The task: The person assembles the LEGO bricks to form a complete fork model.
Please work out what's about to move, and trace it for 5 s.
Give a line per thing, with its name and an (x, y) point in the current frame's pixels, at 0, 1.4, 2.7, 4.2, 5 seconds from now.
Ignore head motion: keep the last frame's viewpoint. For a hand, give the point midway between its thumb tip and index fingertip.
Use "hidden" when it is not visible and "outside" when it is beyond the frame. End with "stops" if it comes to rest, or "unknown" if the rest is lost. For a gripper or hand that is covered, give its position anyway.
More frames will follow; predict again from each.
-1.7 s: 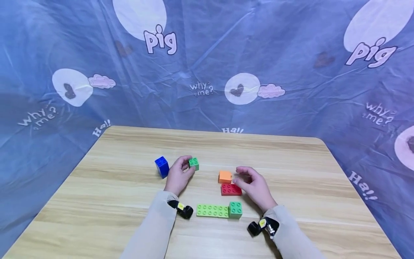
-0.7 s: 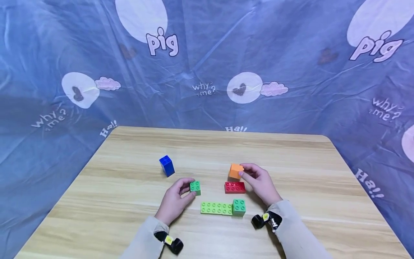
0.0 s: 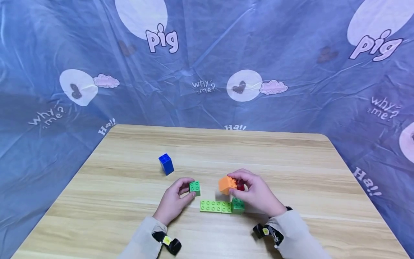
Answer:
green square brick: (195, 189) (196, 188) (196, 190) (199, 191) (204, 200)
orange square brick: (227, 185) (223, 201) (222, 204) (221, 200) (220, 201)
left hand: (199, 189) (199, 189) (200, 190) (202, 191) (210, 203)
right hand: (232, 186) (223, 206) (223, 207) (222, 204) (220, 204)

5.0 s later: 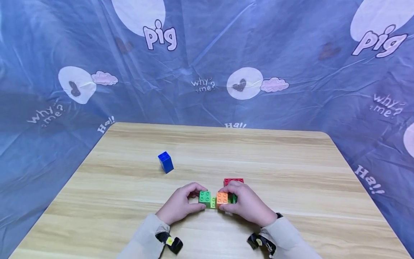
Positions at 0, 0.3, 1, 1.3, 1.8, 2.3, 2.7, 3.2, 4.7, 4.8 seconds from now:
green square brick: (205, 199) (206, 200) (207, 199) (205, 194) (200, 176) (206, 184) (209, 196) (208, 199) (213, 182) (214, 182)
orange square brick: (222, 199) (223, 202) (223, 201) (222, 198) (217, 176) (223, 185) (226, 195) (225, 200) (229, 183) (229, 184)
lime plate with attached green brick: (214, 204) (214, 204) (223, 206) (221, 204) (218, 180) (223, 191) (225, 201) (225, 205) (229, 188) (229, 188)
red rectangular brick: (234, 181) (234, 181) (234, 181) (234, 185) (223, 204) (223, 207) (223, 207) (223, 210) (227, 193) (227, 194)
left hand: (211, 201) (212, 206) (211, 207) (209, 201) (205, 181) (210, 191) (213, 203) (214, 205) (217, 182) (215, 178)
right hand: (222, 203) (224, 205) (246, 176) (244, 184) (233, 206) (240, 190) (240, 202) (237, 207) (240, 190) (241, 190)

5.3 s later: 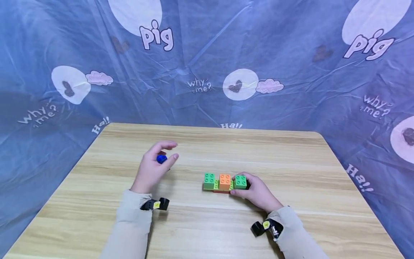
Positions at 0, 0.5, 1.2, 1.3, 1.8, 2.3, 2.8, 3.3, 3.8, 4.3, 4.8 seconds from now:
green square brick: (209, 181) (209, 181) (209, 180) (209, 180) (210, 179) (215, 170) (214, 169) (213, 169) (215, 167) (212, 166) (209, 170)
orange square brick: (224, 181) (225, 182) (225, 181) (225, 181) (226, 180) (229, 174) stops
lime plate with attached green brick: (224, 186) (224, 187) (224, 186) (224, 186) (226, 185) (229, 179) stops
red rectangular brick: (222, 191) (222, 192) (222, 191) (222, 191) (223, 190) (225, 183) stops
tall blue brick stack: (162, 160) (162, 160) (163, 162) (162, 161) (170, 165) (193, 174) (216, 188) (223, 193) (225, 197) stops
left hand: (180, 151) (152, 145) (165, 166) (165, 166) (171, 171) (194, 180) (218, 195) (226, 198) (210, 180) (213, 170) (216, 175)
right hand: (235, 188) (236, 188) (236, 188) (235, 188) (237, 187) (240, 182) stops

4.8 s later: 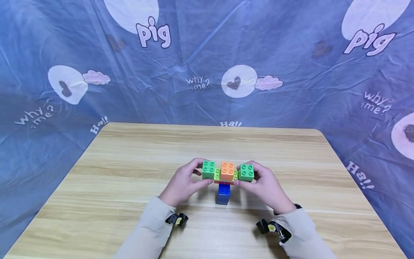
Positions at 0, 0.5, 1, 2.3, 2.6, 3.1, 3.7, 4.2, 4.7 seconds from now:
green square brick: (208, 169) (208, 176) (209, 179) (208, 179) (208, 179) (209, 178) (207, 170) (208, 176) (208, 183)
orange square brick: (227, 171) (227, 178) (228, 181) (227, 181) (227, 181) (228, 179) (226, 170) (224, 178) (223, 183)
lime plate with attached green brick: (227, 178) (227, 184) (228, 187) (227, 187) (227, 188) (228, 187) (226, 181) (224, 186) (223, 191)
red rectangular brick: (224, 182) (225, 190) (226, 193) (226, 193) (226, 194) (226, 192) (226, 187) (224, 193) (224, 197)
tall blue brick stack: (223, 194) (223, 194) (223, 194) (223, 194) (223, 194) (225, 198) (227, 204) (225, 213) (225, 216)
left hand: (215, 174) (216, 183) (220, 187) (220, 189) (222, 187) (213, 176) (210, 171) (211, 180) (212, 189)
right hand: (240, 178) (241, 187) (240, 189) (239, 190) (239, 190) (246, 185) (247, 173) (244, 184) (242, 191)

